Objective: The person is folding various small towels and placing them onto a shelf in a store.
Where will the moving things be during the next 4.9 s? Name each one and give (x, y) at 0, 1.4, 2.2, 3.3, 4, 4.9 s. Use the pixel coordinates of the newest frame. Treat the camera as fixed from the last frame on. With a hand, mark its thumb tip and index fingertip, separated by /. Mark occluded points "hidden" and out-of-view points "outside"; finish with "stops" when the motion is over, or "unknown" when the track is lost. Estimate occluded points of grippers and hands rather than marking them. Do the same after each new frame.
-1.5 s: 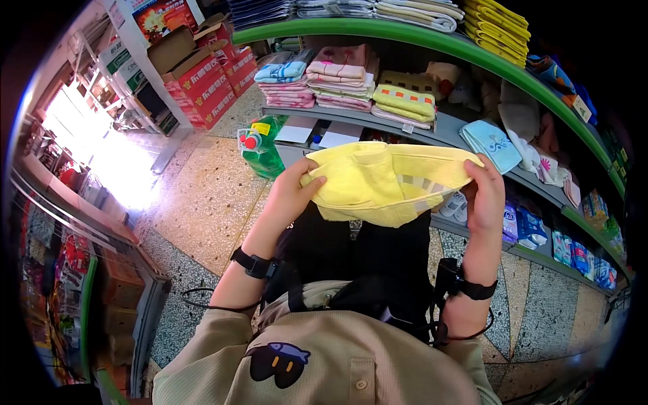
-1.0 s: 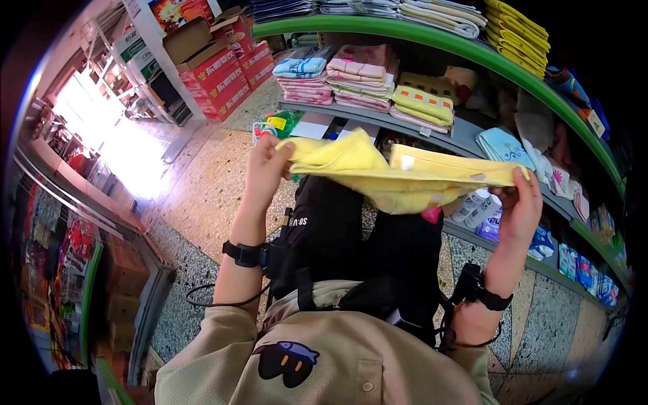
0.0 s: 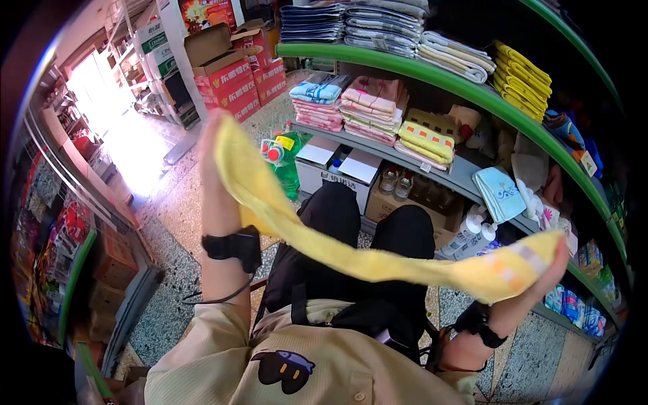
yellow towel with checkered stripes: (370, 263) (397, 267) (442, 219) (387, 189) (357, 202) (354, 179)
left hand: (217, 118)/(228, 121) (425, 223)/(426, 201) (346, 212)/(345, 198) (282, 114)/(278, 95) (387, 143)/(379, 133) (382, 73)/(380, 80)
right hand: (560, 241)/(553, 238) (435, 220)/(432, 203) (540, 167)/(538, 159) (512, 153)/(509, 142) (408, 229)/(412, 223) (396, 236)/(387, 217)

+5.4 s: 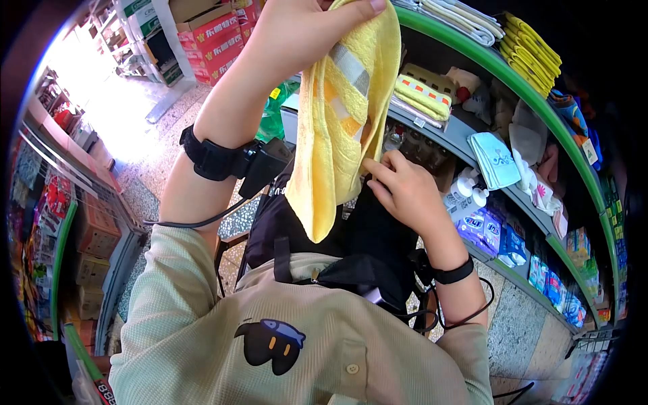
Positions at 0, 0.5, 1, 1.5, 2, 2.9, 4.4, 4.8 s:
yellow towel with checkered stripes: (342, 111) (334, 97) (343, 99) (362, 122) (378, 85) (352, 183) (357, 172) (350, 186)
left hand: (384, 2)/(377, 12) outside outside (259, 16)/(273, 21) (259, 9)/(269, 8) (300, 133)/(300, 135) (300, 127)/(301, 123) (266, 125)/(272, 117)
right hand: (376, 186)/(373, 168) (379, 184)/(391, 178) (477, 153)/(491, 150) (491, 154)/(483, 131) (519, 84)/(518, 73) (432, 175)/(431, 170) (436, 169)/(435, 157) (468, 213)/(470, 200)

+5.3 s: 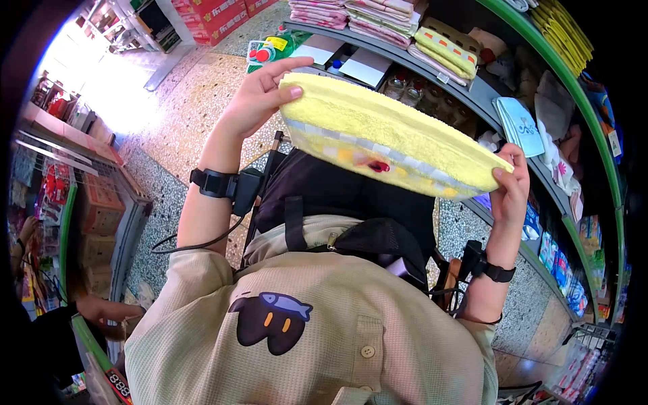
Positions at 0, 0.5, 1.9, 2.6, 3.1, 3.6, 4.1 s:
yellow towel with checkered stripes: (390, 137) (392, 127) (445, 153) (422, 107) (427, 131) (424, 143) (407, 160)
left hand: (303, 90)/(312, 66) (302, 85)/(299, 74) (465, 62)/(479, 40) (395, 30)/(406, 37) (408, 76)/(419, 88) (410, 106)/(419, 118) (391, 123)/(393, 138)
right hand: (498, 168)/(502, 159) (498, 172)/(498, 165) (567, 70)/(500, 79) (500, 76)/(446, 60) (455, 120)/(443, 114) (461, 132)/(445, 131) (419, 171)/(429, 131)

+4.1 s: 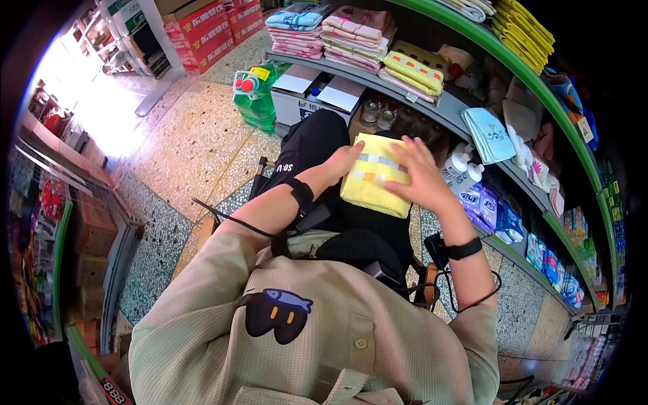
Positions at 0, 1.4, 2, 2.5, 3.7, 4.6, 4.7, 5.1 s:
yellow towel with checkered stripes: (379, 175) (429, 90) (423, 71) (418, 65) stops
pale yellow towel with fish print: (456, 59) (456, 59) hidden hidden (453, 90) (321, 110) (325, 121) (321, 139)
left hand: (363, 143)/(367, 157) (413, 60)/(411, 64) (403, 51)/(402, 52) (434, 68)/(423, 66) (434, 83)/(439, 59) (298, 53)/(315, 61) (289, 52)/(308, 59) (301, 58)/(316, 67)
right hand: (387, 183)/(395, 147) (451, 78)/(450, 79) (435, 60)/(449, 60) (455, 61)/(454, 70) (488, 91)/(474, 74) outside (531, 398)/outside (423, 148)/(416, 136)

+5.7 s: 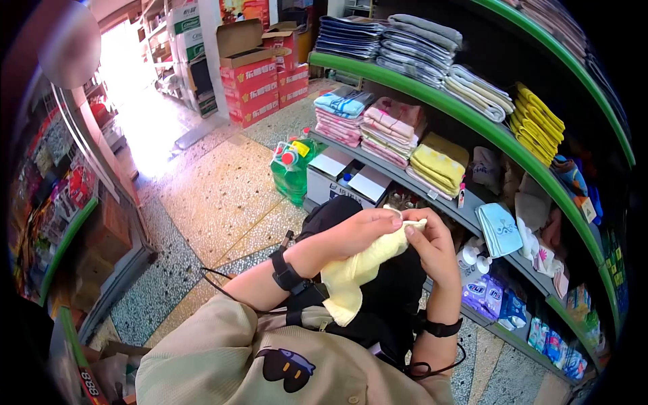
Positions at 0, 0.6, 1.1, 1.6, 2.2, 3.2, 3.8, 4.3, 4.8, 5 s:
pale yellow towel with fish print: (359, 265) (378, 271) (396, 241) (406, 234) (383, 293) (396, 293) (395, 295) (398, 296) (441, 287) (448, 284)
left hand: (401, 220)/(402, 236) (398, 229)/(410, 219) (276, 133)/(279, 125) (238, 131)/(240, 125) (207, 128)/(222, 124) (421, 234)/(422, 222) (420, 248)/(418, 235) (417, 256)/(418, 238) (361, 269)/(367, 258) (361, 246)/(360, 238)
right hand: (408, 231)/(405, 218) (433, 237)/(431, 229) (536, 258)/(535, 253) (554, 288)/(553, 282) (572, 317)/(568, 309) (433, 238)/(437, 229) (430, 237)/(427, 220) (435, 253)/(440, 243) (529, 251)/(532, 244) (534, 256)/(538, 250)

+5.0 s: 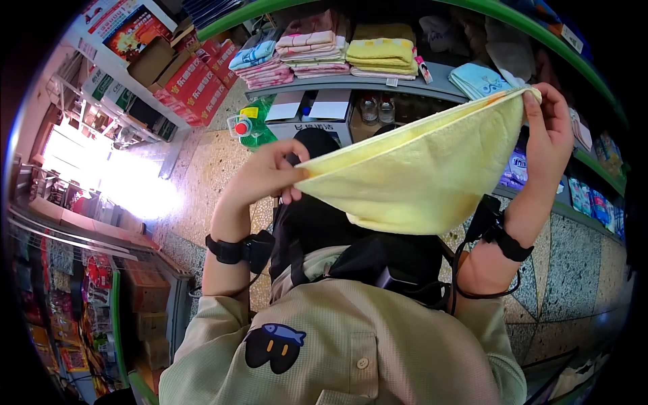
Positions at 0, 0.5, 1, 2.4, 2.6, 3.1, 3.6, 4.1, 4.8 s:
pale yellow towel with fish print: (425, 170) (411, 170) (414, 147) (295, 136) (299, 127) (305, 125) (330, 117) (330, 131) (309, 106)
left hand: (307, 174)/(305, 166) (293, 128)/(302, 123) (290, 126)/(281, 117) (178, 133)/(176, 126) (181, 127)/(176, 120) (187, 118)/(181, 108) (221, 79)/(230, 79) (315, 48)/(314, 48) (251, 52)/(260, 37)
right hand: (529, 93)/(531, 86) (531, 94)/(533, 82) (536, 92)/(538, 81) (455, 45)/(455, 29) (464, 47)/(465, 30) (470, 56)/(471, 40) (441, 36)/(439, 34) (319, 47)/(327, 45) (349, 42)/(356, 13)

